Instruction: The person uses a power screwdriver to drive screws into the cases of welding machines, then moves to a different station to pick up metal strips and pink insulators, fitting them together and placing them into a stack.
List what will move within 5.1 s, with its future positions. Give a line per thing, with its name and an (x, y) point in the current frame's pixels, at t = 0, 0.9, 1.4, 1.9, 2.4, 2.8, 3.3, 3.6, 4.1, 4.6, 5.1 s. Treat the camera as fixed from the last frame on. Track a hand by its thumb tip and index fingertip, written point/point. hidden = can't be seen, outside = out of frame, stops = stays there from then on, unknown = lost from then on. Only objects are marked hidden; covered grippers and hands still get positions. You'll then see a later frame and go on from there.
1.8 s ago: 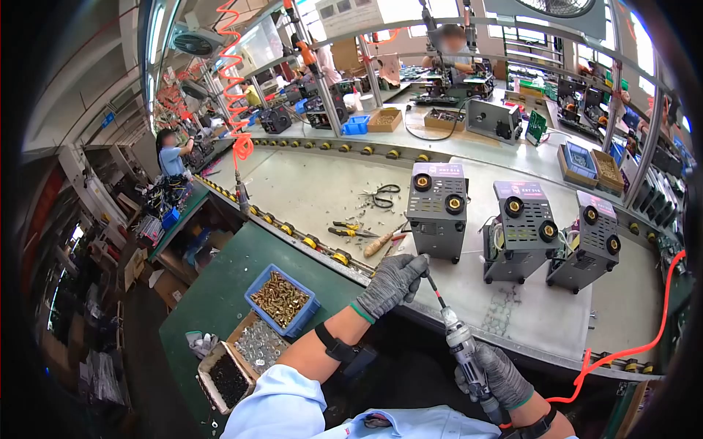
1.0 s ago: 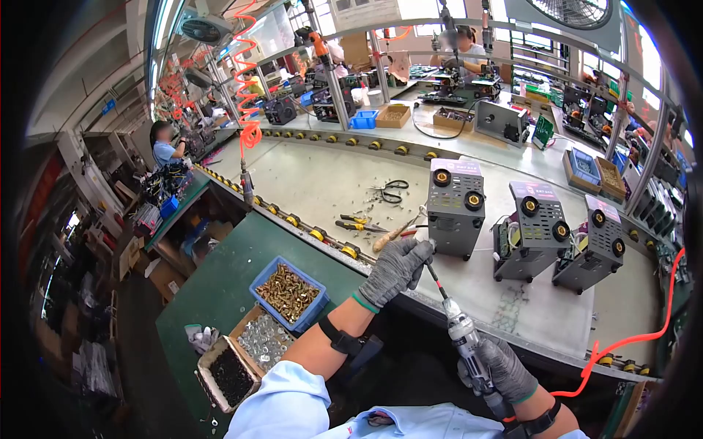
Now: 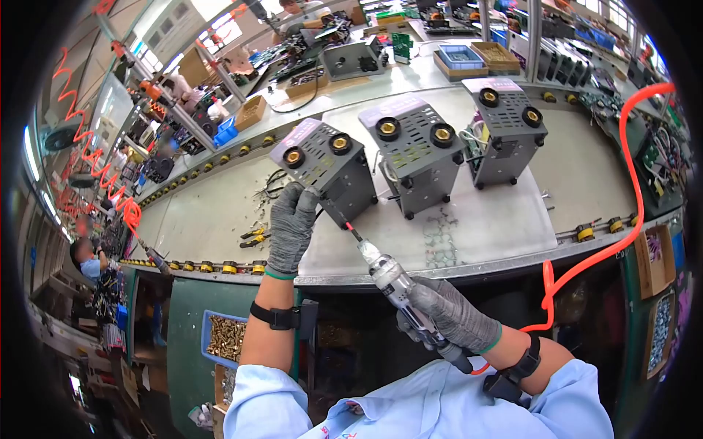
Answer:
silver pneumatic screwdriver: (404, 300) (411, 275) (409, 275) (411, 274) (408, 281) (403, 283) (397, 285) (395, 289) (407, 290) (445, 294) (449, 300)
left hand: (313, 189)/(317, 193) (316, 193)/(317, 186) (314, 192)/(319, 179) (311, 188)/(320, 183) (306, 187)/(318, 183) (303, 184)/(318, 182) (295, 183)/(313, 189) (294, 181)/(314, 189) (290, 200)/(307, 206) (344, 246)/(351, 232) (363, 221)/(369, 225)
right hand: (415, 285)/(400, 307) (433, 235)/(391, 284) (429, 229)/(383, 282) (426, 228)/(379, 280) (423, 232)/(376, 282) (417, 243)/(379, 280) (410, 244)/(373, 281) (406, 248)/(378, 283) (421, 246)/(391, 283) (460, 268)/(439, 292) (457, 296)/(436, 301)

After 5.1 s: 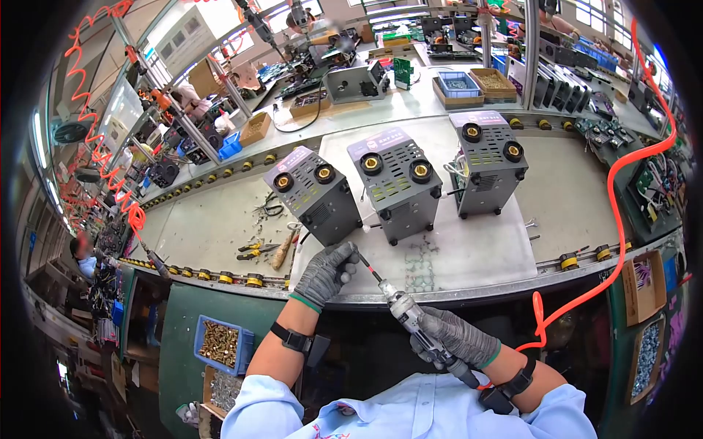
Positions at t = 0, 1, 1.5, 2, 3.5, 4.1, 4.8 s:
silver pneumatic screwdriver: (417, 323) (411, 326) (408, 302) (401, 284) (388, 283) (416, 341) (474, 323)
left hand: (347, 245)/(353, 249) (336, 241)/(343, 253) (313, 203)/(314, 208) (330, 167)/(318, 170) (321, 167)/(312, 171) (259, 322)/(258, 326) (186, 342)/(191, 337)
right hand: (422, 320)/(407, 322) (414, 328)/(400, 328) (421, 296)/(402, 307) (409, 266)/(399, 290) (394, 245)/(371, 274) (419, 321)/(407, 329) (489, 345)/(471, 321)

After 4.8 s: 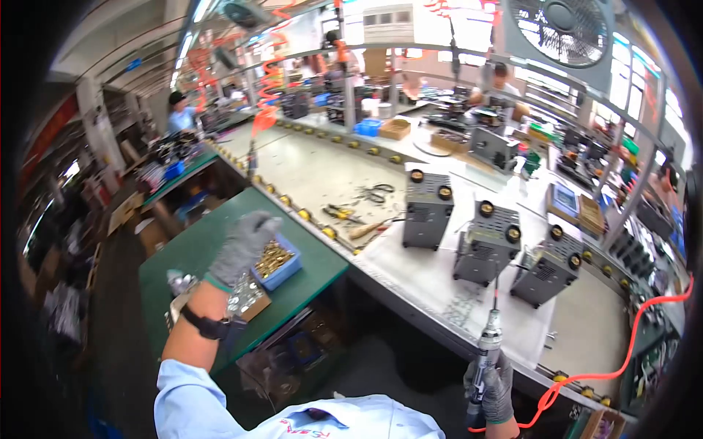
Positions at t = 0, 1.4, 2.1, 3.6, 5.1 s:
silver pneumatic screwdriver: (487, 353) (561, 370) (565, 362) (581, 348) (570, 365)
gray welding machine: (488, 243) (488, 243) (467, 267) (477, 234) (477, 234)
gray welding machine: (547, 264) (547, 264) (547, 264) (554, 298) (541, 289)
left hand: (278, 222)/(278, 223) (460, 239)/(451, 218) (455, 309)/(450, 276) (542, 267)/(532, 264) (270, 254)/(271, 248)
right hand: (490, 371)/(482, 355) (578, 359)/(563, 357) (580, 359)/(562, 359) (592, 341)/(580, 340) (574, 364)/(565, 355)

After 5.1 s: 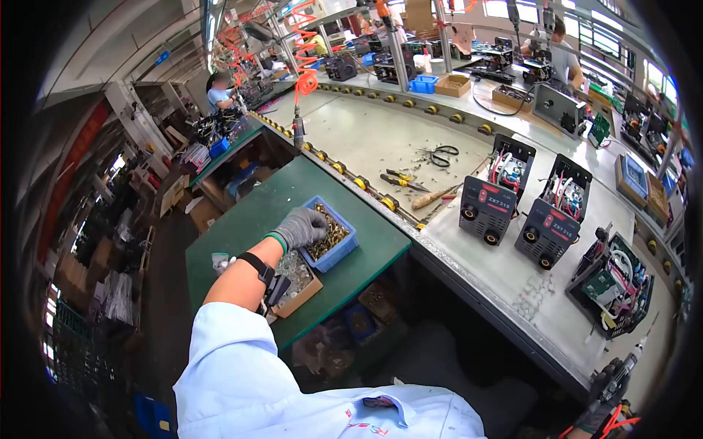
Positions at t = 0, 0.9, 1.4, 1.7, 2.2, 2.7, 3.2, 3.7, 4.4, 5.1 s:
silver pneumatic screwdriver: (619, 379) (617, 377) (614, 386) (610, 387) (615, 381) (616, 379) (616, 382) (601, 410) (518, 369) (532, 371)
handful of brass bolts and washers: hidden hidden hidden (255, 260) (260, 256) (341, 270) (442, 281) (528, 283) stops
left hand: (322, 231)/(323, 224) (279, 236)/(277, 239) (285, 275)/(283, 272) (252, 249)/(260, 256) (253, 237)/(267, 242) (396, 245)/(399, 254) (537, 291)/(538, 283) (521, 280)/(520, 272) (528, 267)/(522, 286) (540, 278)/(529, 290)
right hand: (624, 379)/(618, 366) (622, 372)/(628, 361) (620, 377)/(626, 364) (623, 373)/(619, 361) (609, 344)/(599, 334) (629, 373)/(618, 362) (629, 381)/(619, 366) (603, 416)/(596, 399) (511, 389)/(505, 379) (531, 386)/(517, 380)

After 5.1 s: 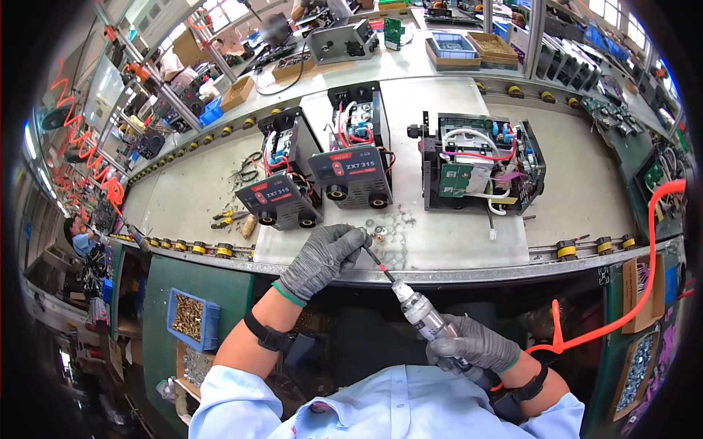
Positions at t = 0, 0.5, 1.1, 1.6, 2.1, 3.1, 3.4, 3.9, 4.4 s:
silver pneumatic screwdriver: (432, 325) (449, 331) (478, 346) (468, 345) (488, 349) (511, 314) (511, 306) (504, 305) (483, 307)
gray welding machine: (479, 164) (479, 164) (479, 164) (479, 164) (479, 164) (487, 171) stops
brass bolt: (364, 245) (387, 222) (444, 243) (424, 239) (457, 218) (510, 196) (507, 191) (502, 183) (505, 180)
left hand: (363, 233)/(366, 248) (364, 215)/(360, 218) (366, 228)/(357, 224) (362, 231)/(355, 225) (445, 214)/(441, 211) (514, 176)/(519, 118) (513, 172)/(512, 124) (559, 177)/(514, 125) (549, 181)/(509, 119)
right hand: (436, 347)/(426, 339) (459, 345)/(435, 341) (488, 363)/(464, 356) (475, 365)/(457, 354) (493, 375)/(470, 352) (511, 326)/(497, 320) (508, 320)/(496, 314) (505, 315)/(485, 311) (496, 314)/(455, 306)

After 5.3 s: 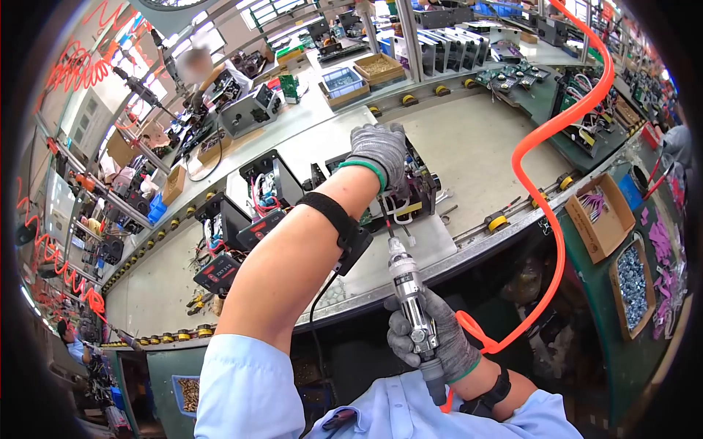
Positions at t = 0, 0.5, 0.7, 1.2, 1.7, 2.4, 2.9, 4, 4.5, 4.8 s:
silver pneumatic screwdriver: (415, 311) (416, 304) (413, 304) (406, 305) (420, 314) (483, 279) (449, 298) (385, 278) (427, 324) (427, 328)
gray welding machine: (270, 198) (270, 198) (270, 198) (270, 198) (270, 198) (270, 198) (290, 200) (281, 221) (289, 219) (289, 219)
gray welding machine: (382, 187) (382, 187) (382, 187) (382, 185) (360, 156) stops
left hand: (396, 182)/(390, 129) (400, 192)/(388, 128) (400, 191)/(388, 128) (398, 189)/(390, 125) (352, 158)/(321, 138) (280, 160)/(266, 151) (310, 185)/(290, 188) (275, 242)/(263, 241) (265, 184)/(260, 186) (261, 171)/(262, 161)
right hand: (433, 288)/(389, 304) (433, 280)/(389, 299) (430, 281)/(387, 300) (423, 282)/(382, 298) (439, 294)/(397, 311) (496, 277)/(464, 278) (459, 306)/(433, 296) (382, 286)/(365, 257) (429, 335)/(409, 312) (429, 346)/(411, 325)

